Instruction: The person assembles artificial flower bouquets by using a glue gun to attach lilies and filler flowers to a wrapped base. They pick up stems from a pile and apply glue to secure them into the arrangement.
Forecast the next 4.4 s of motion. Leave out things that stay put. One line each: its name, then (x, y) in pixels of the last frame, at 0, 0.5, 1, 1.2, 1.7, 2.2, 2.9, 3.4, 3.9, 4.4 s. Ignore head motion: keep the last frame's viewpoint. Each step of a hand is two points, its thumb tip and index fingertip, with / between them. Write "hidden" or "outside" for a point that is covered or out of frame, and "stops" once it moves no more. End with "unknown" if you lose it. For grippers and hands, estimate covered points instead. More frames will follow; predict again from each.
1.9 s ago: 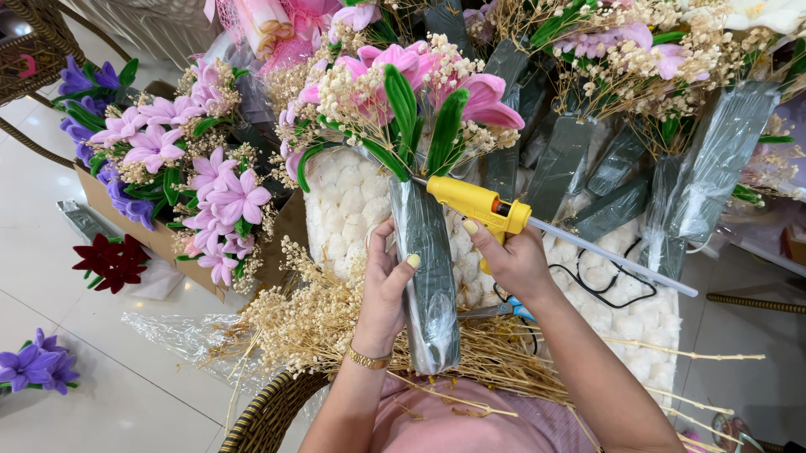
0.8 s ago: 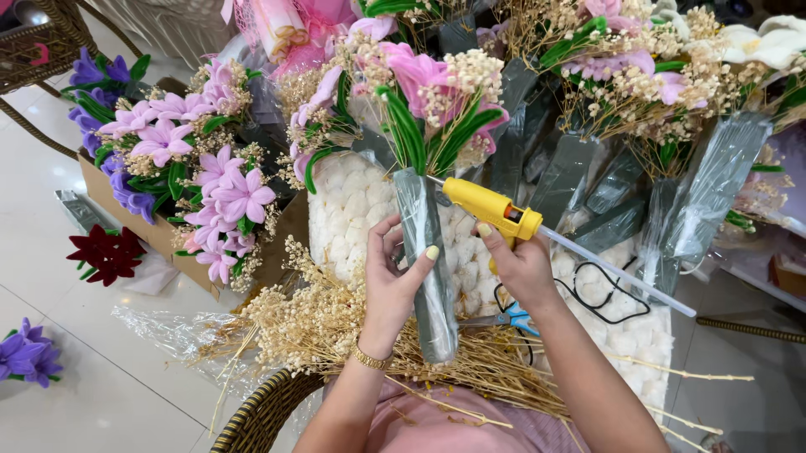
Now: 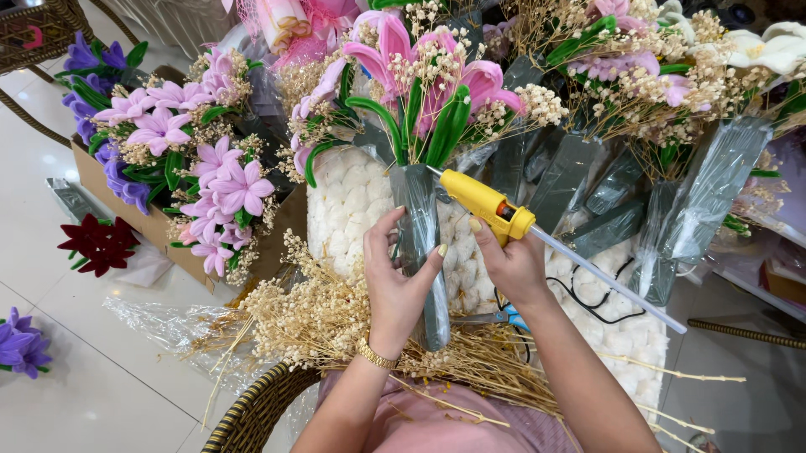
left hand: (441, 250)/(398, 209) (443, 249)/(398, 210) (448, 250)/(402, 210) (445, 249)/(402, 210) (436, 248)/(400, 209) (433, 251)/(400, 211) (428, 250)/(402, 209) (425, 250)/(400, 209) (429, 252)/(401, 211) (421, 248)/(397, 208)
right hand: (477, 229)/(481, 222) (476, 228)/(480, 211) (483, 238)/(486, 223) (482, 240)/(487, 227) (488, 235)/(487, 228) (488, 228)/(491, 209) (486, 228)/(482, 223) (483, 226)/(484, 210) (483, 232)/(488, 215) (491, 230)/(496, 214)

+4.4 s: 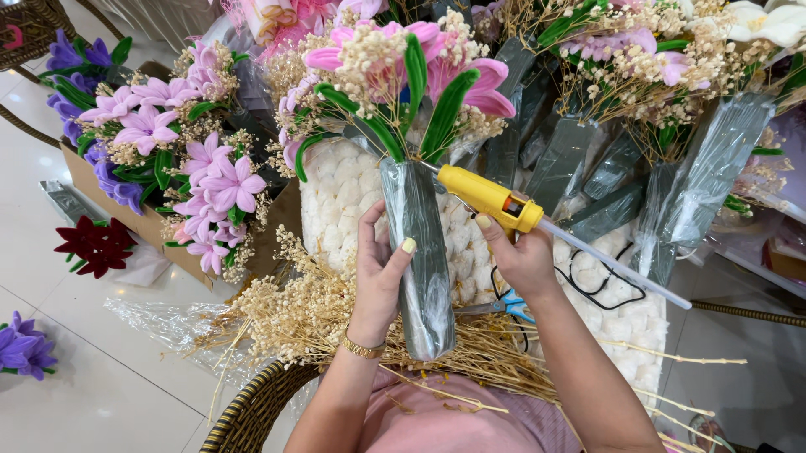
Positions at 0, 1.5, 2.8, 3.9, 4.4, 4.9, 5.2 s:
left hand: (411, 242)/(386, 201) (402, 242)/(389, 205) (390, 242)/(385, 207) (373, 240)/(390, 208) (377, 238)/(411, 213) (380, 239)/(413, 218) (374, 238)/(409, 217)
right hand: (484, 221)/(488, 204) (485, 220)/(488, 206) (479, 220)/(484, 204) (487, 207)/(476, 199) (480, 200)/(473, 216) (476, 212)/(473, 212) (471, 207)/(465, 202)

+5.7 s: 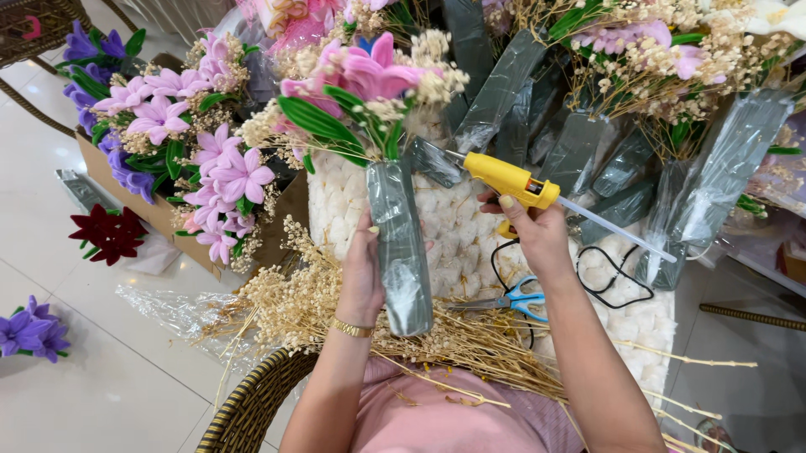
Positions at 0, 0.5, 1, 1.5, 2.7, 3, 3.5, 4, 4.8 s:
pink lily bouquet on wrapped foam base: (389, 175) (378, 192) (379, 192) (372, 199) stops
yellow hot glue gun: (511, 181) (496, 195) (474, 192) (451, 190) (454, 189) (433, 189) (426, 186) (422, 184) (420, 190)
left hand: (377, 233)/(386, 202) (382, 238)/(372, 208) (392, 237)/(357, 210) (488, 269)/(503, 260) (416, 253)/(388, 216) (432, 255)/(351, 213) (417, 264)/(372, 214) stops
right hand: (499, 190)/(490, 185) (487, 205)/(476, 197) (463, 204)/(456, 200) (437, 207)/(445, 202) (443, 199)/(442, 203) (427, 194)/(421, 209) (422, 193)/(420, 214) (420, 193)/(423, 216) (417, 201)/(423, 223)

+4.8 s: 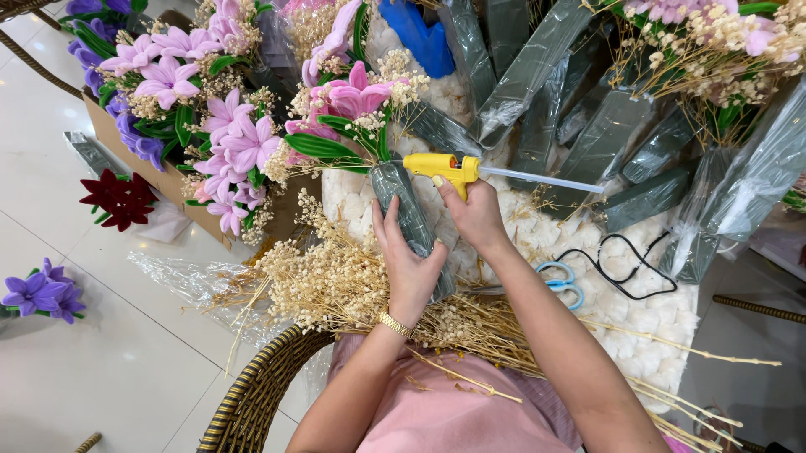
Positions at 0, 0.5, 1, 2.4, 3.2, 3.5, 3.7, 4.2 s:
pink lily bouquet on wrapped foam base: (389, 175) (389, 175) (383, 162) (416, 143) (415, 142) (414, 142) stops
yellow hot glue gun: (443, 169) (441, 173) (471, 173) (486, 166) (487, 168) (486, 171) stops
left hand: (439, 248)/(396, 194) (439, 247)/(397, 194) (432, 245)/(384, 190) (454, 253)/(423, 202) stops
right hand: (441, 181)/(444, 204) (436, 188)/(444, 193) (455, 185)/(446, 195) (474, 187)/(469, 191) (475, 192)/(482, 173) (472, 196)/(479, 175) (473, 199)/(479, 178) (476, 201)/(476, 187)

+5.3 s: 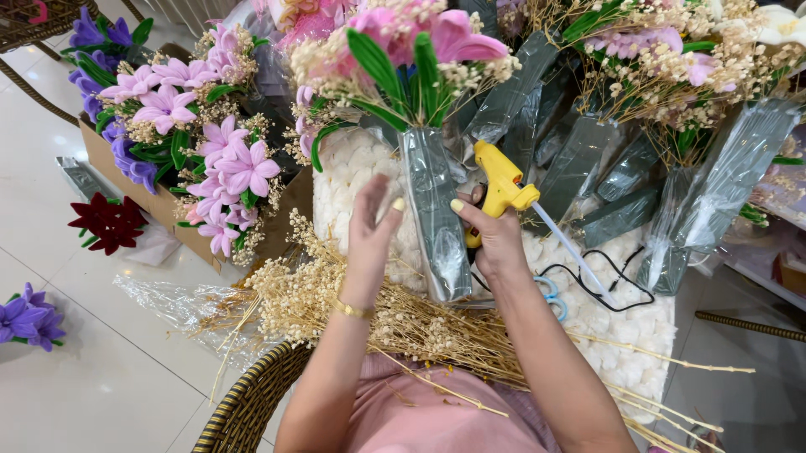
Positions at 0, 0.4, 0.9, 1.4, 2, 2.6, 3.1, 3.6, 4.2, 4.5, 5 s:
pink lily bouquet on wrapped foam base: (422, 145) (414, 145) (373, 128) (394, 138) (402, 144) (399, 144) (396, 141) (393, 141) (377, 134) (374, 133) (370, 132)
yellow hot glue gun: (502, 180) (496, 185) (514, 183) (493, 200) (484, 204) (482, 193) (481, 195) (478, 195) (463, 193) (461, 190) (454, 191)
left hand: (400, 206)/(376, 172) (408, 184)/(424, 171) (402, 171)/(357, 153) (415, 187)/(366, 170) (422, 197)/(374, 188) (421, 197)/(370, 186) (421, 196)/(368, 185) (418, 195)/(366, 184) (411, 190)/(358, 179) (410, 189)/(356, 179) (405, 188)/(351, 180)
right hand: (454, 202)/(478, 198) (452, 208)/(467, 199) (513, 186)/(489, 193) (484, 219)/(478, 230) (475, 213)/(478, 206) (474, 207)/(477, 206) (472, 205)/(475, 204) (468, 204)/(474, 200) (457, 203)/(459, 197) (452, 201)/(456, 192) (445, 201)/(450, 199)

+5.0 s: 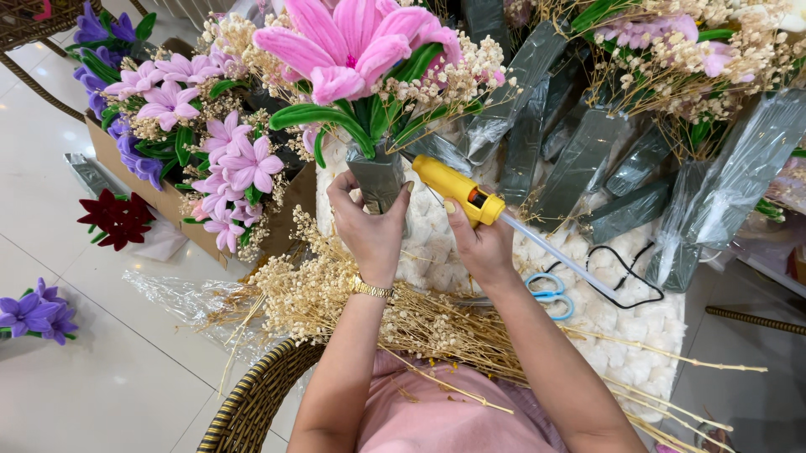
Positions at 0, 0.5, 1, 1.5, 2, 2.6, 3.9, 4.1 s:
pink lily bouquet on wrapped foam base: (373, 130) (382, 129) (397, 133) (396, 131) (402, 129) (404, 128) (403, 138) (403, 138)
yellow hot glue gun: (458, 190) (466, 203) (473, 188) (471, 192) (473, 192) (498, 192) (478, 198) (483, 198)
left hand: (409, 186)/(354, 178) (416, 188)/(361, 179) (424, 189)/(369, 179) (426, 189)/(369, 177) (428, 188)/(373, 179) (411, 191)/(378, 175) (425, 197)/(394, 201) (423, 198)/(393, 202)
right hand: (449, 200)/(454, 197) (460, 214)/(460, 212) (467, 209)/(472, 204) (468, 216)/(473, 212) (467, 207)/(475, 205) (488, 207)/(487, 203) (465, 208)/(489, 214) (469, 207)/(493, 217)

